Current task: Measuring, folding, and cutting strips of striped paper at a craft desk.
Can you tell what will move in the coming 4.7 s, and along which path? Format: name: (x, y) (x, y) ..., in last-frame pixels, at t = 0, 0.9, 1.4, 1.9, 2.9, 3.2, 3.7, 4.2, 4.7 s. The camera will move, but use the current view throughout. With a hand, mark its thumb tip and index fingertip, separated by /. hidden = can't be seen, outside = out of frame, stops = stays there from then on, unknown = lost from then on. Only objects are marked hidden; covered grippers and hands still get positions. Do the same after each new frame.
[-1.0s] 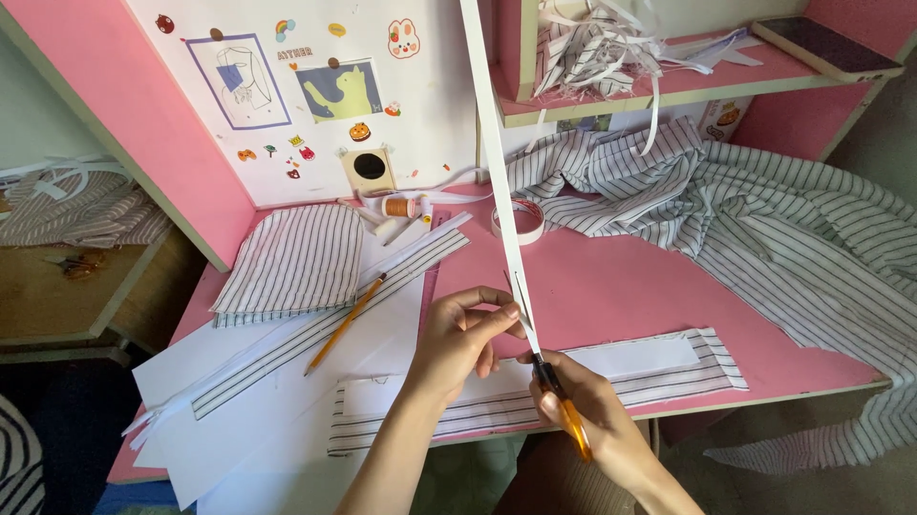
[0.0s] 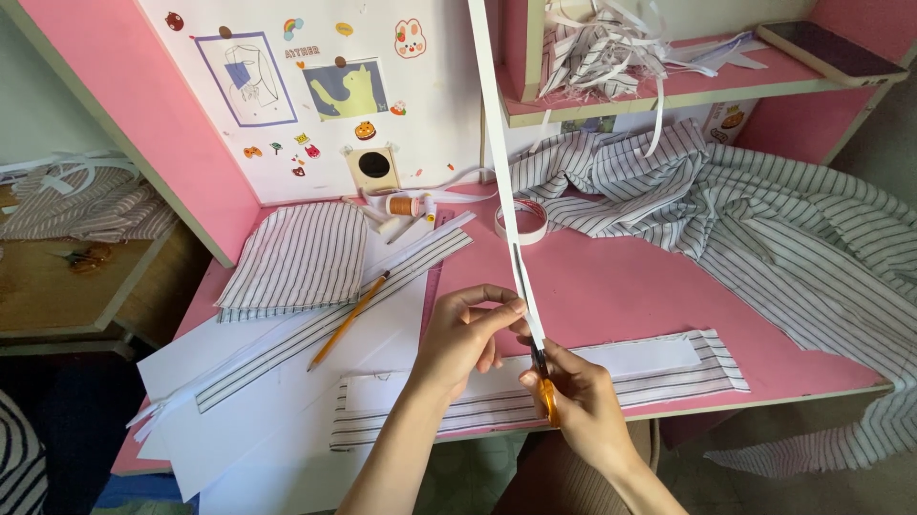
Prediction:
orange-handled scissors: (539, 358) (558, 369) (527, 318) (522, 319) (528, 325) (524, 317) (507, 259) (499, 255) (496, 257)
long white strip: (503, 175) (496, 169) (492, 151) (490, 151) (488, 151) (485, 147) (483, 135) (479, 131) (480, 125)
left hand: (521, 303)/(524, 311) (511, 305)/(512, 311) (508, 310)/(515, 317) (507, 310)/(512, 316) (502, 306)/(503, 310) (501, 304)/(502, 310) (502, 304)/(508, 310) (496, 304)/(503, 308) (493, 305)/(503, 303)
right hand: (523, 378)/(518, 331) (565, 386)/(527, 378) (516, 333)/(498, 326) (508, 336)/(496, 300) (524, 342)/(495, 330) (518, 337)/(491, 317) (494, 271)/(485, 283) (481, 268)/(469, 245) (478, 275)/(474, 249)

